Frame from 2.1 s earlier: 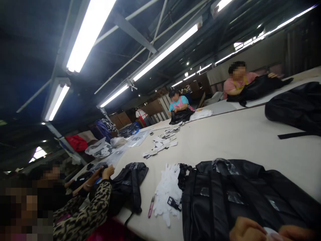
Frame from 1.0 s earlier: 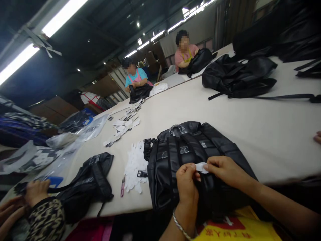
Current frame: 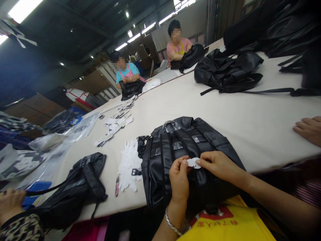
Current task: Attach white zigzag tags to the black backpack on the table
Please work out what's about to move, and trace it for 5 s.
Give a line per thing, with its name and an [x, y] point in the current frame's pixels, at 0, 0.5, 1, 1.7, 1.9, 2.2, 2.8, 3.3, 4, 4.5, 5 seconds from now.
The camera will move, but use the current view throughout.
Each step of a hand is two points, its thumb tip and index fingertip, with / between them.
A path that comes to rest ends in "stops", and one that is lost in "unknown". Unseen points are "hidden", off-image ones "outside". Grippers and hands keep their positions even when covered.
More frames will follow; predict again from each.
black backpack: [190, 163] [190, 163] [190, 163] [190, 163] [190, 163] [190, 163] [191, 165] [186, 168] [180, 169] [179, 167] [181, 166]
white zigzag tag: [194, 163] [192, 161] [195, 158] [191, 158] [190, 160] [190, 162] [195, 153] [191, 167] stops
left hand: [186, 161]/[189, 160] [182, 160]/[184, 158] [184, 159]/[185, 161] [183, 159]/[185, 158] [182, 160]/[185, 161] [181, 164]/[182, 161] [147, 188]/[145, 179] [170, 185]/[167, 185] [145, 162]/[155, 152] [154, 167]/[152, 167] [154, 159]/[154, 155]
right hand: [197, 161]/[205, 168] [199, 161]/[202, 161] [201, 164]/[200, 161] [195, 162]/[199, 159] [194, 161]/[197, 163] [196, 163]/[197, 157] [206, 159]/[202, 152] [193, 184]/[189, 174] [146, 127]/[147, 128] [150, 131]/[151, 131] [152, 131]/[153, 132]

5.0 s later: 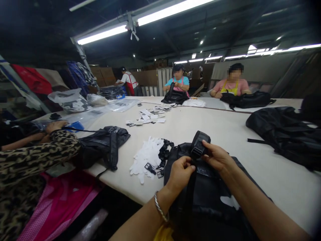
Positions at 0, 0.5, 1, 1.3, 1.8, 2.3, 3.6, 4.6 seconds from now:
black backpack: [211, 193] [216, 193] [218, 192] [222, 191] [226, 192] [229, 192] [229, 200] [228, 202]
left hand: [195, 168]/[195, 164] [199, 165]/[201, 164] [198, 173]/[197, 174] [199, 164]/[200, 166] [198, 160]/[196, 157] [196, 163]/[190, 155] [209, 168]/[203, 160] [207, 175]/[205, 169]
right hand: [201, 142]/[202, 144] [199, 144]/[201, 147] [202, 143]/[203, 149] [201, 146]/[201, 149] [200, 150]/[198, 152] [204, 148]/[203, 152] [230, 135]/[233, 136] [231, 134]/[236, 135]

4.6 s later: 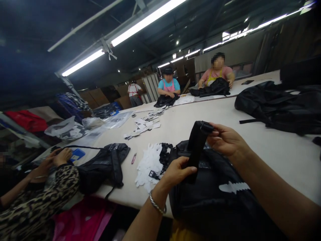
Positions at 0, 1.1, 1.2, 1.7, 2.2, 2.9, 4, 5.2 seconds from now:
black backpack: [221, 189] [213, 184] [211, 184] [217, 191] [212, 192] [201, 189] [184, 169] [191, 179]
left hand: [197, 169]/[196, 163] [194, 167]/[193, 168] [191, 167]/[191, 164] [190, 173]/[192, 167] [177, 179]/[179, 178] [193, 191]/[192, 189] [193, 198]/[191, 193] [181, 190]/[183, 185]
right hand: [209, 125]/[212, 126] [208, 137]/[211, 140] [200, 158]/[202, 162] [191, 200]/[199, 210] [194, 204]/[205, 212] [190, 206]/[200, 219] [156, 167]/[156, 166] [178, 161]/[177, 157]

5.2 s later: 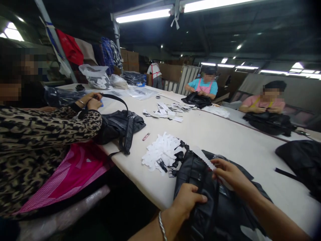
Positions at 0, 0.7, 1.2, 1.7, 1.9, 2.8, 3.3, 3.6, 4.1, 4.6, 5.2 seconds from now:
black backpack: [226, 199] [299, 235] outside [300, 228] [295, 226] [307, 233] [302, 232] [304, 232] [310, 224] stops
white zigzag tag: [203, 157] [211, 197] [212, 195] [214, 201] [210, 196] [194, 173] [213, 194] [208, 188] [196, 175] [200, 178] [198, 175]
left hand: [208, 202]/[208, 197] [199, 177]/[202, 180] [207, 183]/[204, 180] [209, 191]/[201, 176] [206, 189]/[187, 167] [206, 193]/[201, 178] [202, 193]/[201, 180] [199, 192]/[202, 180] [196, 180]/[194, 173] [198, 182]/[198, 171] [203, 171]/[202, 177]
right hand: [212, 170]/[210, 165] [223, 209]/[215, 212] [216, 199]/[213, 199] [205, 192]/[205, 186] [205, 192]/[205, 187] [208, 189]/[209, 189] [217, 195]/[214, 188] [209, 187]/[205, 184] [200, 178]/[200, 182] [202, 178]/[206, 184] [200, 175]/[199, 180]

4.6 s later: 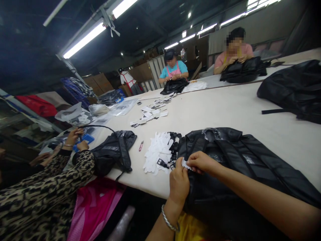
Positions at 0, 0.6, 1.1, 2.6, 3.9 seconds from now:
white zigzag tag: [186, 165] [185, 163] [187, 160] [195, 166] [192, 166]
left hand: [185, 169]/[183, 159] [185, 158]/[188, 162] [186, 159]/[184, 160] [190, 161]/[190, 165] [189, 159]/[188, 162]
right hand: [188, 164]/[191, 167] [188, 161]/[188, 165] [188, 159]/[191, 164] [195, 165]/[198, 173] [195, 169]/[198, 175]

